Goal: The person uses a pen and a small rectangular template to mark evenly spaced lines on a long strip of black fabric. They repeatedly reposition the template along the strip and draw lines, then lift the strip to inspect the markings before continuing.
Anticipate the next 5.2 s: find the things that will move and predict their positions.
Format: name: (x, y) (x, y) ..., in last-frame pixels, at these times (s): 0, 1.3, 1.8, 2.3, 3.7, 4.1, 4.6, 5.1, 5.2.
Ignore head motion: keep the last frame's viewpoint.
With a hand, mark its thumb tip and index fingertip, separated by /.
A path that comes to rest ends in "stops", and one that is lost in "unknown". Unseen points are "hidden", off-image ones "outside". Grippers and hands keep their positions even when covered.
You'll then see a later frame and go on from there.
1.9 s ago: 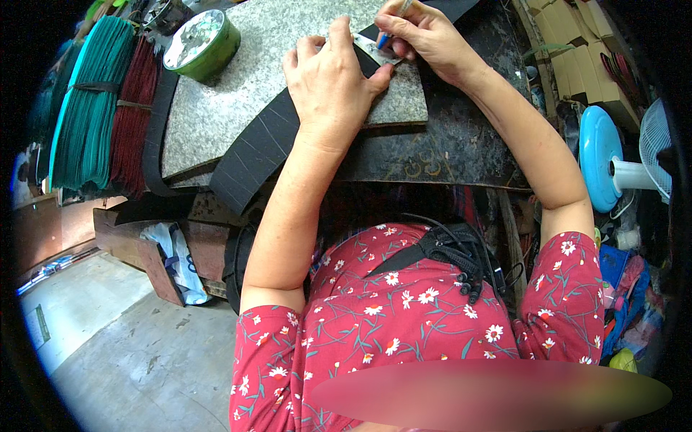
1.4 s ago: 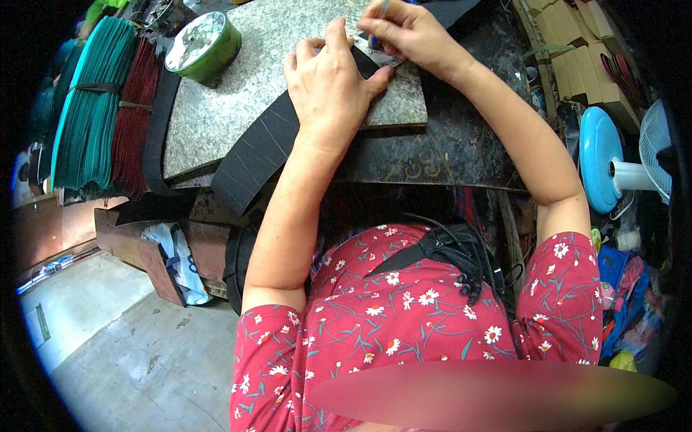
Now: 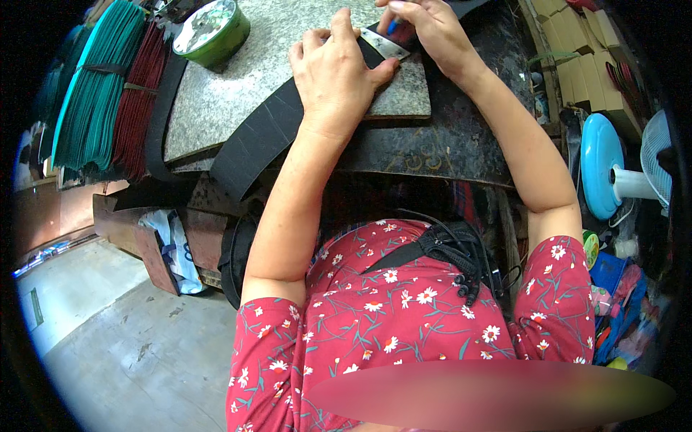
clear pen with blue cap: (399, 13) (356, 19) (364, 20) (372, 22) (394, 32) (384, 45) (390, 32) (381, 34) (388, 22)
small white template: (385, 45) (376, 46) (385, 45) (387, 42) (400, 33) (388, 38) (398, 34) (374, 44) (371, 42)
long black fabric strip: (272, 124) (272, 124) (272, 124) (272, 124) (306, 97) (300, 102) (252, 129) stops
right hand: (389, 4)/(379, 9) (374, 38)/(370, 27) (378, 30)/(378, 21) (388, 33)/(389, 22) (415, 34)/(398, 24) (405, 42)/(388, 32) (397, 42)/(400, 32) (385, 46)/(378, 26) (385, 39)/(379, 21)

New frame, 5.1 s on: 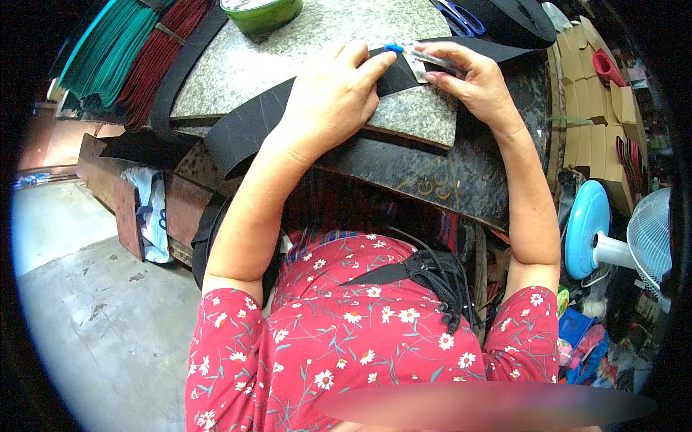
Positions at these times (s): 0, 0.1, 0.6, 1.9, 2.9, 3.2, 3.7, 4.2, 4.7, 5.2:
clear pen with blue cap: (425, 57) (436, 48) (421, 57) (414, 52) (438, 21) (433, 20) (436, 29) (449, 43) (445, 46) (437, 21)
left hand: (371, 84)/(393, 52) (372, 82)/(395, 48) (377, 89)/(403, 59) (380, 77)/(398, 53) (417, 86)/(403, 57) stops
right hand: (426, 70)/(424, 49) (428, 64)/(428, 45) (420, 74)/(422, 51) (420, 67)/(423, 49) (414, 22)/(418, 25) (409, 21)/(414, 24) (413, 37)/(409, 33) (429, 48)/(421, 47) (431, 37)/(426, 47) (415, 20)/(412, 23)

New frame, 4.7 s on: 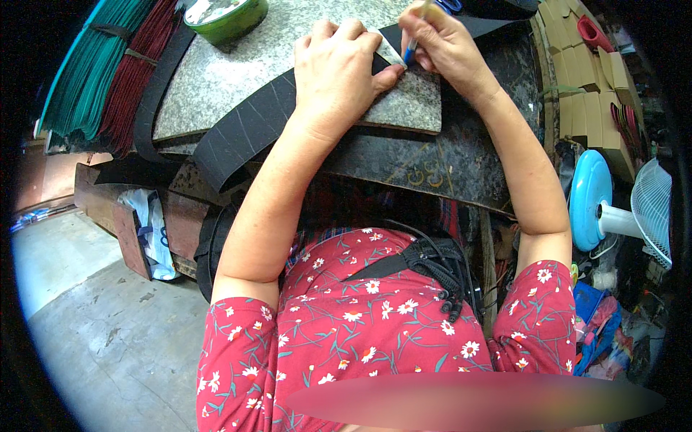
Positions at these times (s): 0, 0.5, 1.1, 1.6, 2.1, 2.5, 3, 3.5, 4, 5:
clear pen with blue cap: (417, 28) (407, 5) (425, 30) (413, 16) (391, 9) (400, 11) (371, 33) (380, 40) (410, 31) (407, 32)
small white template: (389, 52) (391, 52) (385, 49) (386, 50) (377, 46) (374, 43) (370, 44) (361, 38) (406, 46) (398, 47)
left hand: (396, 71)/(375, 44) (398, 73)/(377, 47) (391, 70)/(374, 32) (396, 69)/(369, 20) (391, 69)/(358, 15) (389, 69)/(345, 6) (336, 56)/(328, 16) (328, 49)/(327, 5) (369, 56)/(364, 31) (388, 70)/(387, 45)
right hand: (402, 21)/(399, 33) (384, 7)/(382, 11) (404, 38)/(397, 33) (395, 12)/(390, 24) (375, 6)/(368, 10) (373, 20)/(366, 20) (379, 52)/(380, 29) (386, 46)/(381, 27) (419, 51)/(418, 30) (411, 54)/(409, 29)

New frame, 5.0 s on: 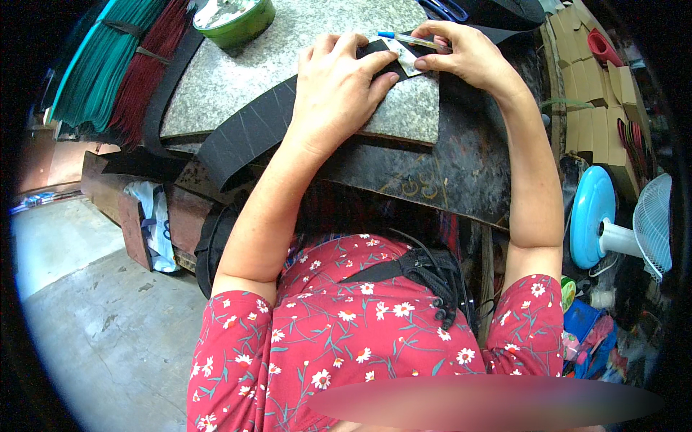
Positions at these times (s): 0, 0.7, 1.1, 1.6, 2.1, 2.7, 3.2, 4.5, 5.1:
clear pen with blue cap: (414, 41) (454, 16) (436, 14) (421, 17) (437, 28) (438, 33) (445, 35) (446, 33) (438, 35)
left hand: (392, 79)/(393, 54) (411, 72)/(394, 54) (414, 78)/(398, 55) (412, 78)/(397, 56) (413, 77)/(398, 56) (413, 76)/(397, 55) (415, 77)/(397, 54) (414, 77)/(398, 54) (406, 73)/(398, 51)
right hand: (417, 63)/(417, 38) (440, 7)/(436, 17) (411, 26)/(415, 26) (402, 31)/(409, 28) (418, 43)/(427, 42) (417, 43)/(423, 45) (422, 45)/(425, 46) (425, 41)/(422, 43) (415, 41)/(412, 39)

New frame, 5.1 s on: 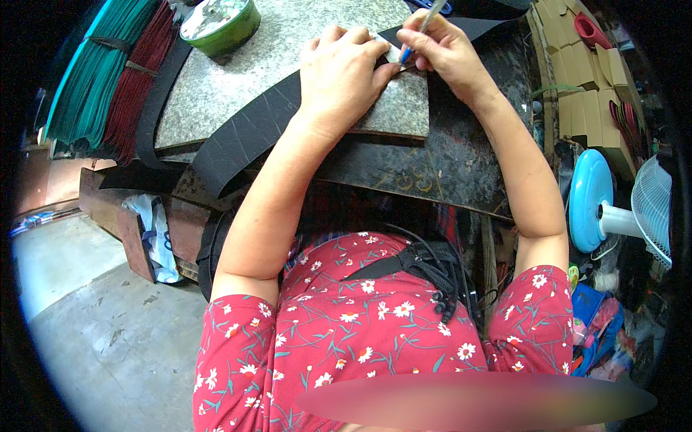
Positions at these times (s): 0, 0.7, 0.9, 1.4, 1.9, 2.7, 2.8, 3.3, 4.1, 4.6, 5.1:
clear pen with blue cap: (423, 29) (402, 18) (411, 10) (419, 13) (395, 18) (399, 25) stops
small white template: (389, 51) (388, 53) (395, 54) (394, 50) (400, 29) stops
left hand: (393, 69)/(384, 48) (389, 68)/(358, 8) (390, 69)/(356, 10) (393, 63)/(347, 3) (296, 29)/outside (263, 120)/(277, 97) (266, 118)/(281, 91) (264, 108)/(272, 71) (275, 109)/(282, 70) (277, 119)/(290, 68) (319, 114)/(320, 72)
right hand: (400, 37)/(397, 35) (386, 23)/(387, 30) (390, 12)/(391, 20) outside/(401, 5) (401, 37)/(412, 19) (405, 37)/(415, 22) stops

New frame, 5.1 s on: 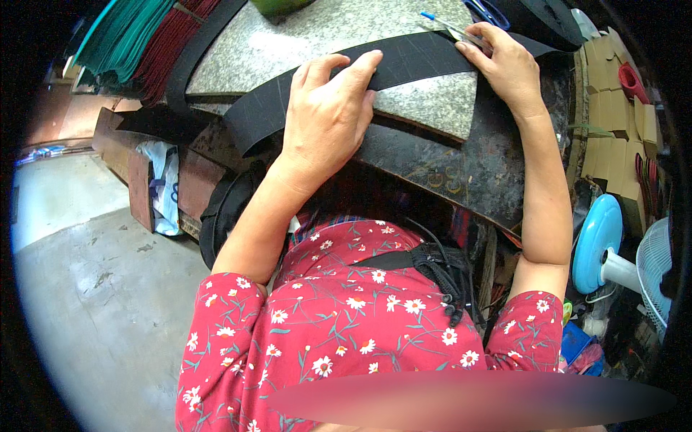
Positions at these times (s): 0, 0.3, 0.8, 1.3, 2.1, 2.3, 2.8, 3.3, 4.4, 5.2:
clear pen with blue cap: (454, 29) (453, 29) (455, 28) (470, 16) (463, 31) (503, 31) (502, 38) (443, 39) (444, 38) (456, 1)
small white template: (457, 36) (454, 35) (454, 33) (463, 35) (460, 50) (459, 51) (432, 44) (428, 48) (422, 45) (429, 44)
long black fabric strip: (281, 102) (281, 102) (281, 102) (281, 102) (281, 102) (311, 84) (280, 84) stops
left hand: (366, 93)/(378, 51) (391, 94)/(397, 51) (429, 86)/(418, 68) (428, 62)/(435, 45) (448, 81)/(455, 53) (442, 77)/(452, 53) (411, 74)/(423, 49) (402, 71)/(421, 46) (403, 66)/(414, 43) (436, 66)/(419, 44)
right hand: (459, 45)/(472, 31) (459, 42)/(468, 30) (462, 41)/(471, 31) (481, 33)/(479, 19) (482, 52)/(475, 37) (529, 57)/(513, 29) (519, 54)/(519, 45) (467, 50)/(460, 37) (442, 62)/(447, 43) (435, 6)/(434, 9)

